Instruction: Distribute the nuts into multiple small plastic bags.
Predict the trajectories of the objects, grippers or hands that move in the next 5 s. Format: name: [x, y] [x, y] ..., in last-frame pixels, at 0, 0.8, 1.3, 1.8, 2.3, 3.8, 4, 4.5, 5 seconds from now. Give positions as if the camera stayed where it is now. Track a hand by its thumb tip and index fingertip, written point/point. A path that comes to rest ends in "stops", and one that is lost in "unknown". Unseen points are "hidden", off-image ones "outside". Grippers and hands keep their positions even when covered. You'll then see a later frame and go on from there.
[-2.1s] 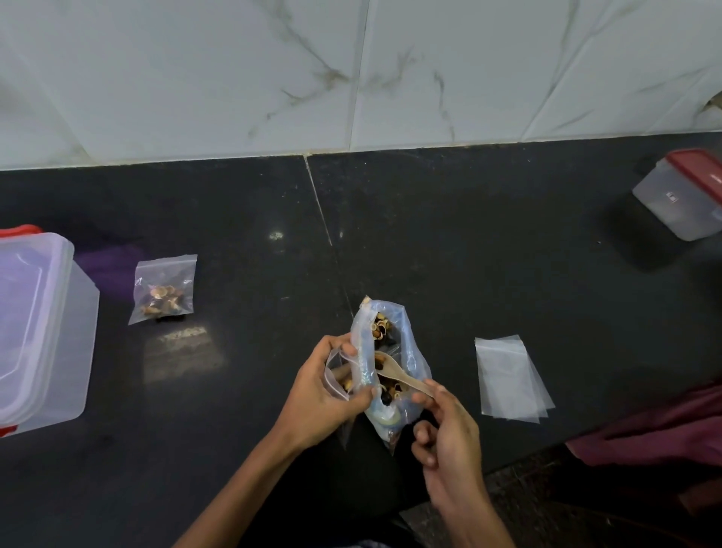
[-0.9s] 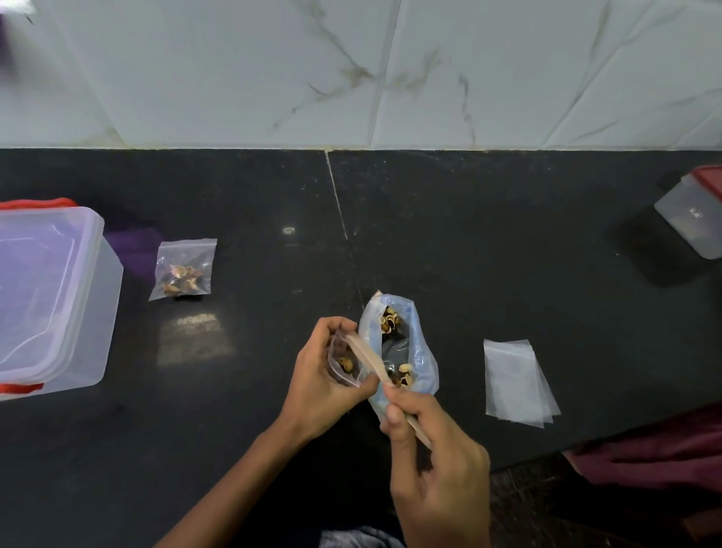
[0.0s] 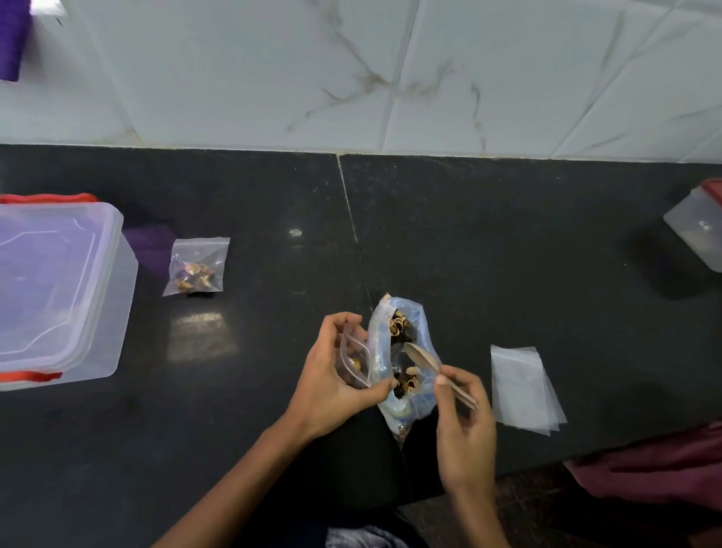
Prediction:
small clear zip bag: [354, 360] [324, 347] [264, 339] [269, 326] [255, 326] [263, 334] [262, 338] [271, 335] [253, 342]
left hand: [394, 382]/[367, 322] [329, 321]/[313, 294] [232, 305]/[237, 334] [254, 287]/[266, 298] [236, 293]/[252, 296] [260, 301]/[259, 296] [258, 301]/[264, 306] [250, 301]/[275, 310] [221, 302]/[240, 338]
right hand: [439, 372]/[434, 369] [341, 327]/[329, 332] [296, 289]/[283, 308] [263, 295]/[257, 292] [250, 293]/[243, 293] [271, 295]/[264, 301] [270, 299]/[262, 306] [290, 290]/[271, 307] [258, 300]/[243, 317]

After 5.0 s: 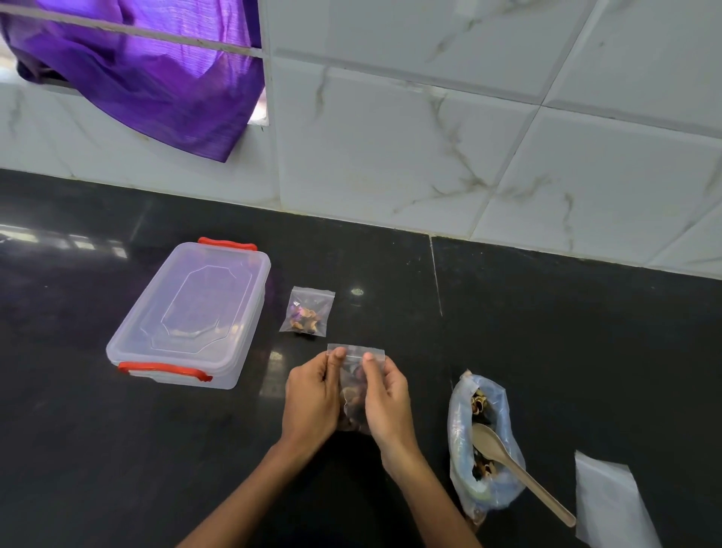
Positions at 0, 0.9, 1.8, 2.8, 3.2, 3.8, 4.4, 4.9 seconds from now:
small clear zip bag: [354, 388] [311, 331] [300, 320] [302, 330] stops
small clear zip bag: hidden hidden hidden [609, 500] [626, 487] [395, 430] [385, 362] [382, 361]
left hand: [342, 347]/[345, 381] [290, 316]/[289, 323] [332, 333]/[320, 328] [427, 413]/[410, 400] [411, 400]/[393, 385] [400, 396]/[404, 397] [394, 347]/[399, 365] [389, 363]/[390, 361]
right hand: [366, 351]/[350, 363] [333, 299]/[332, 311] [363, 317]/[359, 321] [587, 508]/[589, 505] [647, 467]/[636, 461] [426, 399]/[415, 396] [394, 367]/[396, 358] [392, 359]/[390, 358]

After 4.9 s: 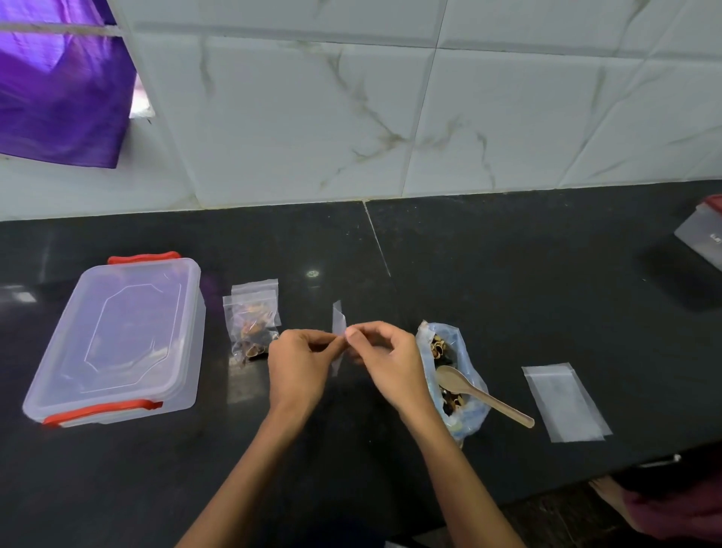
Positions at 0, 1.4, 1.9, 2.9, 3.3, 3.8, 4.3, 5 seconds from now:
wooden spoon: [484, 397] [484, 397] [484, 397] [484, 397] [484, 397] [484, 397] [484, 397] [483, 371]
small clear zip bag: [338, 336] [335, 347] [330, 344] [347, 366] [353, 375] [357, 370] [368, 379] [398, 360]
left hand: [346, 336]/[347, 333] [342, 339]/[336, 347] [339, 348]/[332, 373] [378, 373]/[366, 324] [390, 393]/[357, 318] [384, 378]/[365, 342] [389, 383]/[377, 355] [426, 370]/[405, 338]
right hand: [347, 331]/[345, 330] [345, 350]/[355, 329] [356, 343]/[349, 340] [354, 344]/[349, 354] [365, 377]/[354, 369] [361, 366]/[350, 349] [459, 353]/[457, 338] [504, 363]/[494, 363]

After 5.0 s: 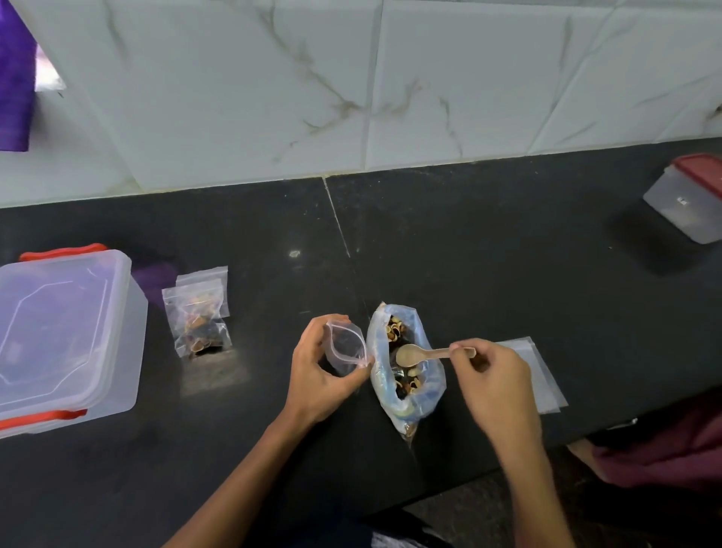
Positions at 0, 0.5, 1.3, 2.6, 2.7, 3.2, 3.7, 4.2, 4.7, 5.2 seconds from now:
wooden spoon: [435, 354] [427, 351] [428, 341] [423, 349] [424, 352] [418, 353] [430, 358] [441, 364] [447, 342] [403, 339]
small clear zip bag: [345, 348] [365, 337] [365, 336] [365, 334] [366, 334] [367, 337] [363, 336] [359, 343] stops
left hand: [373, 356]/[353, 324] [388, 349]/[379, 311] [387, 346]/[374, 323] [385, 348]/[376, 320] [385, 348]/[377, 320] [384, 352]/[378, 331] [386, 345]/[372, 322] [388, 353]/[368, 323] [387, 351]/[375, 319] [384, 347]/[371, 319]
right hand: [455, 345]/[447, 344] [422, 355]/[422, 346] [442, 347]/[437, 336] [437, 359]/[421, 350] [439, 363]/[421, 352] [419, 363]/[417, 337] [453, 370]/[434, 352] [465, 379]/[445, 361] [474, 360]/[452, 342] [414, 360]/[405, 334]

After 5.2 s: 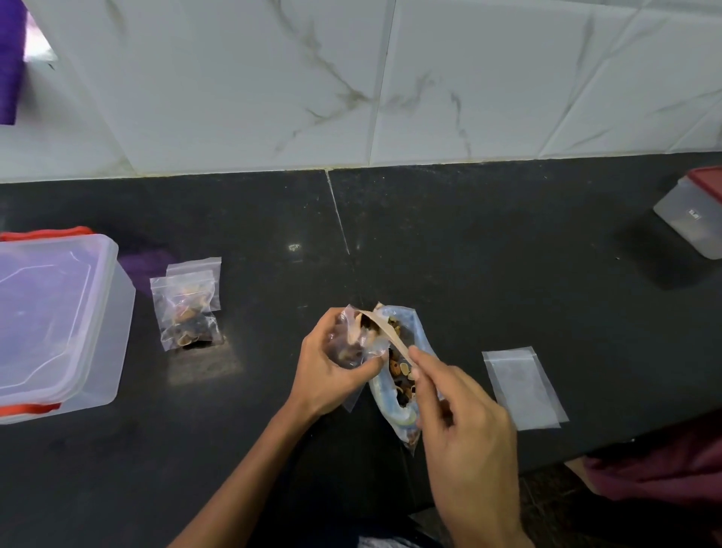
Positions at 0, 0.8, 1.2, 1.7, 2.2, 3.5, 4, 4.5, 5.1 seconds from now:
wooden spoon: [402, 348] [461, 353] [428, 379] [430, 370] [429, 363] [456, 356] [435, 372] [433, 380] [422, 381]
small clear zip bag: [354, 345] [346, 345] [349, 351] [356, 356] [356, 354] [343, 343] [350, 360] [352, 364] [351, 368]
left hand: [380, 352]/[368, 321] [380, 351]/[353, 316] [378, 358]/[357, 329] [382, 365]/[368, 335] [381, 366]/[367, 335] [377, 347]/[351, 318] [379, 369]/[357, 342] [386, 400]/[356, 344] [383, 409]/[355, 351]
right hand: [412, 371]/[404, 341] [465, 359]/[465, 349] [421, 377]/[423, 390] [449, 370]/[443, 370] [447, 368]/[440, 365] [462, 367]/[455, 362] [434, 381]/[430, 382] [439, 377]/[436, 386] [436, 380]/[431, 388]

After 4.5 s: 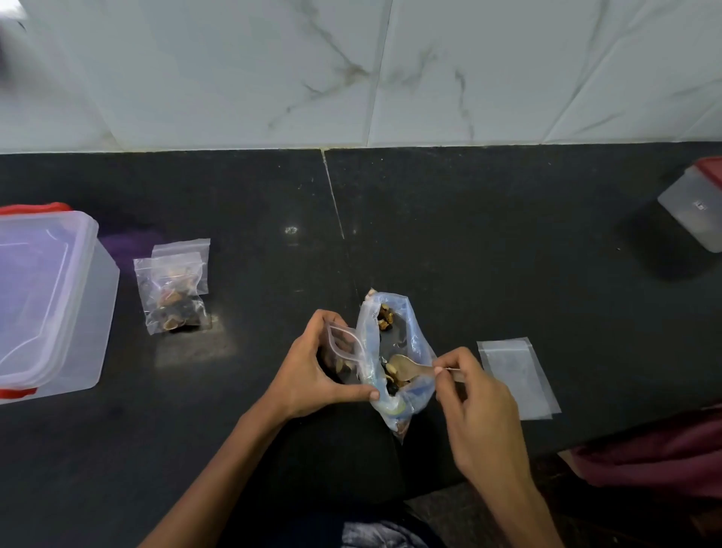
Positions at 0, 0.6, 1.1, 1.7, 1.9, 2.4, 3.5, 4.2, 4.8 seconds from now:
wooden spoon: [426, 371] [415, 372] [413, 374] [436, 372] [432, 353] [381, 355] [413, 365] [420, 380] [420, 380]
small clear zip bag: [343, 353] [342, 356] [342, 356] [337, 349] [339, 349] [339, 353] [325, 345] [263, 382] [211, 409]
left hand: [377, 390]/[348, 332] [374, 399]/[347, 339] [372, 393]/[347, 339] [368, 359]/[345, 330] [368, 358]/[350, 325] [367, 363]/[349, 325] [342, 339]/[323, 316] [250, 348]/[261, 349] [197, 369]/[211, 369]
right hand: [433, 367]/[429, 376] [429, 371]/[423, 379] [429, 373]/[419, 377] [463, 379]/[450, 377] [459, 357]/[447, 359] [392, 381]/[383, 356] [391, 354]/[396, 346] [267, 336]/[260, 337] [212, 362]/[203, 366]

